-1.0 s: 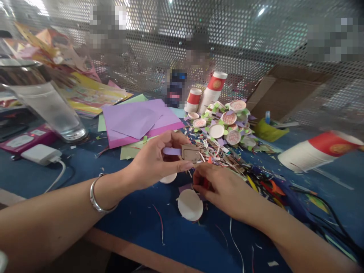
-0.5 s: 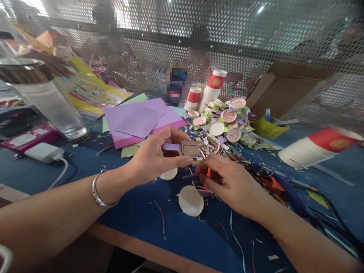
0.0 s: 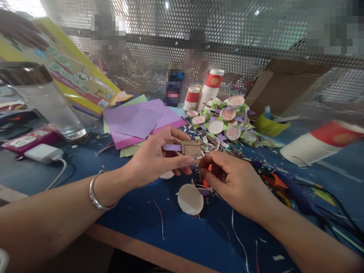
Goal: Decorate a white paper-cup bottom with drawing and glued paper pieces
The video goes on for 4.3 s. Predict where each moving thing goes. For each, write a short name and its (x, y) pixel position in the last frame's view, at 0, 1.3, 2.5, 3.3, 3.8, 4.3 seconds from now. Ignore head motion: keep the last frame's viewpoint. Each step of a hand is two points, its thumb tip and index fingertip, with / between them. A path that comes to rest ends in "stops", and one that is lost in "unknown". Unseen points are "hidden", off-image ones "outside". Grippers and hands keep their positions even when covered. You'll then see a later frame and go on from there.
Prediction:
small brown cardboard piece with purple strip: (191, 149) (194, 157) (190, 156) stops
white paper-cup bottom: (191, 199) (191, 199) (191, 199) (182, 205) (179, 203) (177, 211)
pointed purple paper strip: (204, 193) (204, 193) hidden (195, 193) stops
left hand: (200, 158)/(188, 142) (200, 171)/(193, 150) (194, 170)/(189, 149) stops
right hand: (204, 170)/(201, 172) (198, 170)/(201, 174) (198, 195)/(198, 201) (204, 191)/(201, 194) (203, 193)/(203, 195) (204, 192)/(208, 193)

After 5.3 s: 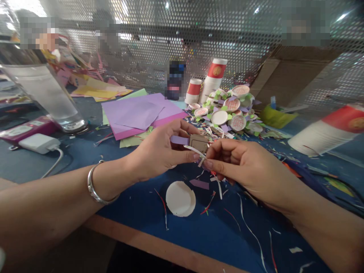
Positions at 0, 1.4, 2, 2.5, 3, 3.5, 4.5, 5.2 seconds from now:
small brown cardboard piece with purple strip: (198, 143) (189, 127) (196, 140) (197, 140) (197, 147) (198, 151) (200, 154) (202, 153)
purple paper strip: hidden (211, 147) (206, 152) (211, 148) (207, 154) (206, 157) (207, 163) (211, 165)
left hand: (205, 158)/(197, 135) (198, 139)/(186, 119) (203, 150)/(196, 131) (201, 150)/(198, 131) (200, 157)/(200, 139) (201, 160)/(202, 142) (204, 164)/(204, 144) (205, 161)/(200, 147)
right hand: (197, 165)/(208, 164) (215, 151)/(216, 154) (210, 158)/(212, 161) (214, 147)/(213, 150) (205, 157)/(211, 155) (200, 162)/(209, 156) (202, 169)/(209, 165) (202, 167)/(207, 167)

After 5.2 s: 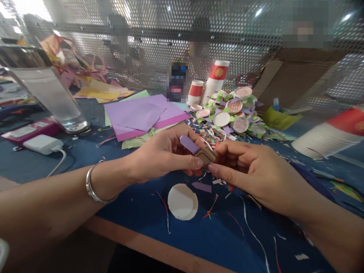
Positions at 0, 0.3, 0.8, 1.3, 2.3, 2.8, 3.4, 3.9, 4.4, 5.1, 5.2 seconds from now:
small brown cardboard piece with purple strip: (205, 155) (205, 155) (203, 152) (201, 151) (204, 149) (203, 147) (206, 149) stops
purple paper strip: (213, 168) (214, 169) (213, 167) (208, 168) hidden hidden hidden hidden hidden (219, 153) (219, 152)
left hand: (208, 164)/(202, 150) (207, 163)/(202, 149) (205, 161)/(202, 151) (209, 166)/(202, 151) (215, 150)/(198, 142) (201, 139)/(193, 131) (203, 157)/(203, 125) (204, 160)/(204, 124) (206, 163)/(206, 138) (206, 164)/(204, 139) (205, 163)/(203, 136)
right hand: (204, 170)/(210, 170) (204, 169)/(210, 168) (208, 157)/(211, 163) (204, 161)/(209, 164) (208, 158)/(205, 155) (206, 160)/(207, 152) (204, 160)/(210, 147) (205, 160)/(211, 143) (207, 161)/(211, 143) stops

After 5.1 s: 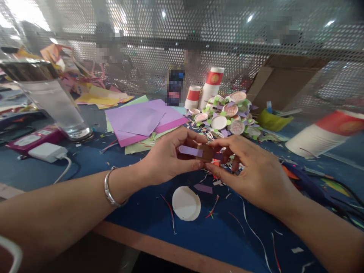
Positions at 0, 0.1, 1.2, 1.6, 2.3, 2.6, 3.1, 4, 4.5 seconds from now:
small brown cardboard piece with purple strip: (207, 153) (207, 152) (211, 151) (213, 150) (197, 161) (192, 165) (193, 171) (202, 166) (190, 141)
white paper-cup bottom: hidden hidden (176, 163) (184, 151) (188, 162) (187, 164) (189, 168) (200, 165) (195, 149)
purple paper strip: (218, 156) (219, 155) (223, 154) (218, 156) (209, 160) (207, 164) (207, 168) hidden hidden
left hand: (207, 167)/(204, 144) (207, 166)/(203, 140) (172, 157)/(167, 160) (181, 148)/(179, 149) (196, 150)/(191, 154) (193, 154)/(191, 152) (196, 158)/(193, 155) (200, 182)/(206, 152) (197, 159)/(194, 140)
right hand: (208, 162)/(209, 145) (208, 162)/(210, 144) (214, 159)/(214, 146) (212, 159)/(212, 145) (201, 168)/(198, 154) (200, 173)/(194, 158) (200, 171)/(195, 159) (203, 164)/(201, 152) (200, 187)/(196, 178)

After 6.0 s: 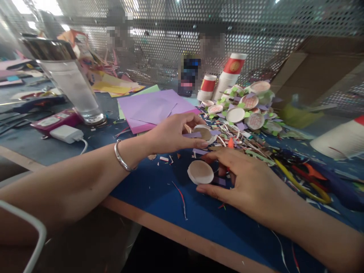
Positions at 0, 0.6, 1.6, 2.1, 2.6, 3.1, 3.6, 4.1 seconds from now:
white paper-cup bottom: (201, 173) (218, 152) (214, 158) (214, 157) (216, 155) (215, 154) (211, 150) (211, 150)
white paper-cup bottom: (203, 135) (205, 139) (205, 152) (205, 151) (207, 148) (209, 146) (210, 140) (210, 140)
left hand: (208, 146)/(207, 129) (206, 157)/(214, 138) (206, 171)/(215, 156) (209, 169)/(222, 154) (216, 168)/(226, 139) (212, 167)/(225, 143) (213, 158)/(216, 140) (212, 156)/(212, 141)
right hand: (198, 183)/(199, 160) (217, 165)/(217, 141) (218, 167)/(212, 145) (217, 166)/(212, 146) (220, 163)/(217, 143) (216, 164)/(215, 142) (228, 153)/(220, 142) (230, 152)/(223, 146)

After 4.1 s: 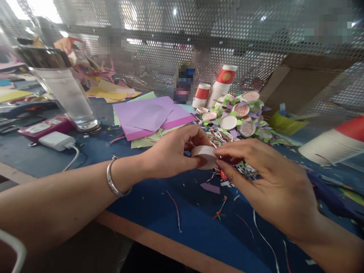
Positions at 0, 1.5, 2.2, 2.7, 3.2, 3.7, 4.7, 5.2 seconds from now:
white paper-cup bottom: (204, 159) (206, 163) (207, 168) (211, 167) (205, 158) (208, 158) (207, 157) (210, 155)
white paper-cup bottom: (203, 149) (204, 154) (203, 159) (204, 159) hidden hidden (201, 154) (203, 152)
left hand: (206, 164)/(205, 150) (207, 167)/(216, 152) (220, 176)/(213, 158) (226, 185)/(214, 160) (221, 163)/(221, 157) (215, 164)/(223, 158) (208, 170)/(223, 156) (211, 167)/(216, 148)
right hand: (223, 161)/(216, 156) (221, 158)/(217, 158) (218, 159)/(217, 160) (220, 157)/(219, 157) (218, 167)/(216, 164) (219, 167)/(216, 169) (214, 171)/(211, 173) (214, 171)/(211, 173)

